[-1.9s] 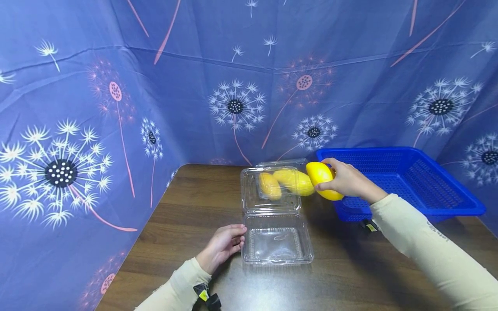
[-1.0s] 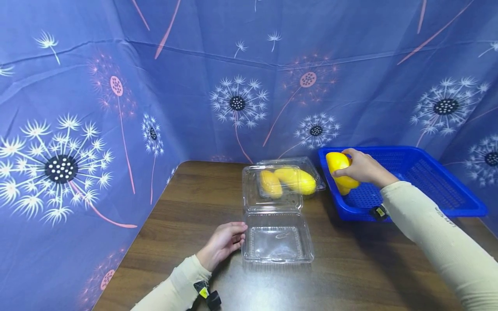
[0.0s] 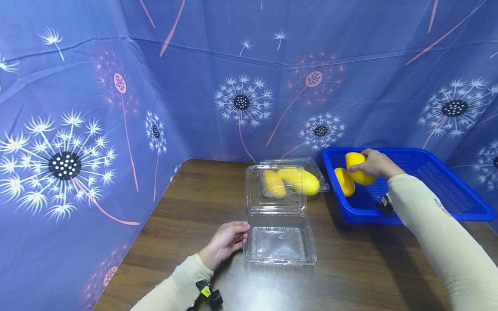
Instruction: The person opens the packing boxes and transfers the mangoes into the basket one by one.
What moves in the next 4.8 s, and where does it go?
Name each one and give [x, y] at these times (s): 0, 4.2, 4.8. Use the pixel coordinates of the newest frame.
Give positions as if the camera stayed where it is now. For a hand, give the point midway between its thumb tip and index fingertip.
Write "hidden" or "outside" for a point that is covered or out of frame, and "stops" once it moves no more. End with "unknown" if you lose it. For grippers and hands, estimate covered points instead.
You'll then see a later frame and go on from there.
yellow mango: [360, 168] [363, 181] [365, 183]

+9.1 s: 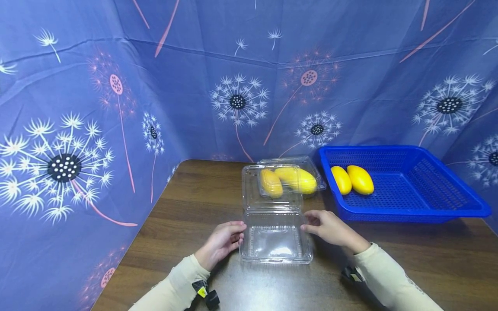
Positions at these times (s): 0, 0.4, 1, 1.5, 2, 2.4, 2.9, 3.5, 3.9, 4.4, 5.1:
empty clear plastic clamshell box: [274, 215] [273, 215] [271, 214] [266, 207] [251, 198] [238, 195] [229, 197] [221, 198] [219, 193] [219, 187] [216, 187]
left hand: [250, 228] [249, 228] [248, 226] [241, 219] [227, 208] [215, 202] [204, 201] [197, 200] [195, 195] [197, 188] [193, 187]
right hand: [308, 224] [305, 227] [305, 226] [299, 223] [285, 210] [271, 201] [258, 201] [247, 208] [244, 202] [241, 196] [239, 197]

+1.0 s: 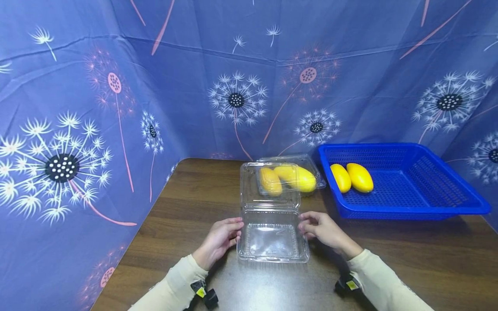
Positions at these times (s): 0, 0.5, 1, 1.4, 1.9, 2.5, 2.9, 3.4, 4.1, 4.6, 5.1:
empty clear plastic clamshell box: [271, 213] [265, 206] [250, 197] [237, 193] [228, 196] [220, 197] [218, 192] [218, 186] stops
left hand: [247, 225] [240, 218] [227, 207] [214, 201] [204, 200] [196, 199] [195, 194] [197, 187] [192, 186] [189, 183] [193, 179]
right hand: [305, 225] [298, 221] [285, 209] [270, 199] [258, 199] [247, 207] [243, 201] [241, 195] [238, 195] [242, 196] [247, 195]

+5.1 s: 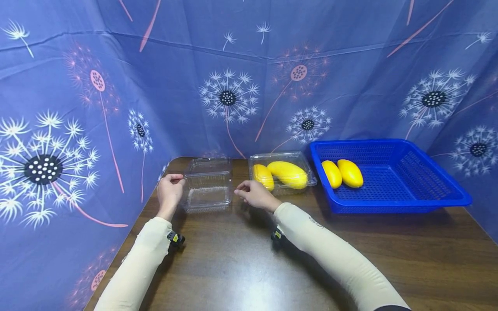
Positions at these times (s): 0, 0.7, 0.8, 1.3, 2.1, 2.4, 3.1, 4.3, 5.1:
left hand: [185, 179] [199, 173] [200, 173] [211, 171] [225, 168] [235, 169] [249, 167] [254, 171] [255, 175]
right hand: [239, 193] [246, 190] [246, 188] [253, 180] [268, 168] [275, 165] [288, 158] [295, 160] [300, 167]

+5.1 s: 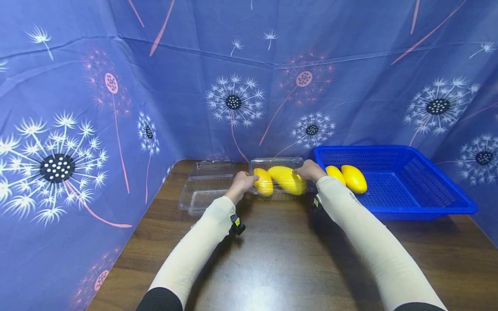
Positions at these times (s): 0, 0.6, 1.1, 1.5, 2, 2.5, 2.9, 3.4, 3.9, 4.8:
clear plastic box with two mangoes: [279, 178] [279, 177] [276, 175] [274, 171] [274, 168] [275, 175] [278, 185] [281, 204] [280, 219] [275, 223]
left hand: [259, 178] [260, 182] [257, 179] [252, 170] [247, 166] [245, 173] [246, 185] [246, 206] [245, 223] [244, 226]
right hand: [304, 171] [303, 173] [302, 170] [304, 160] [306, 156] [310, 162] [315, 174] [321, 195] [319, 211] [313, 219]

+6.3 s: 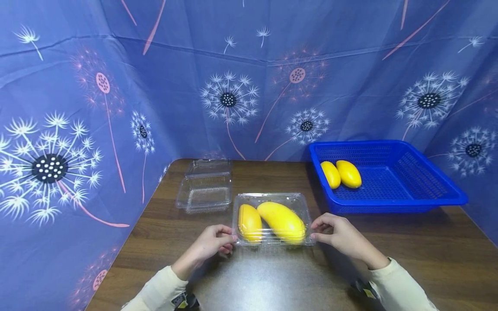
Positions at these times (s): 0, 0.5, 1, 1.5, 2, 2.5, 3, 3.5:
left hand: [239, 239] [242, 248] [255, 251] [273, 248] [295, 248] [303, 247] [310, 247] [314, 246]
right hand: [316, 235] [316, 240] [314, 246] stops

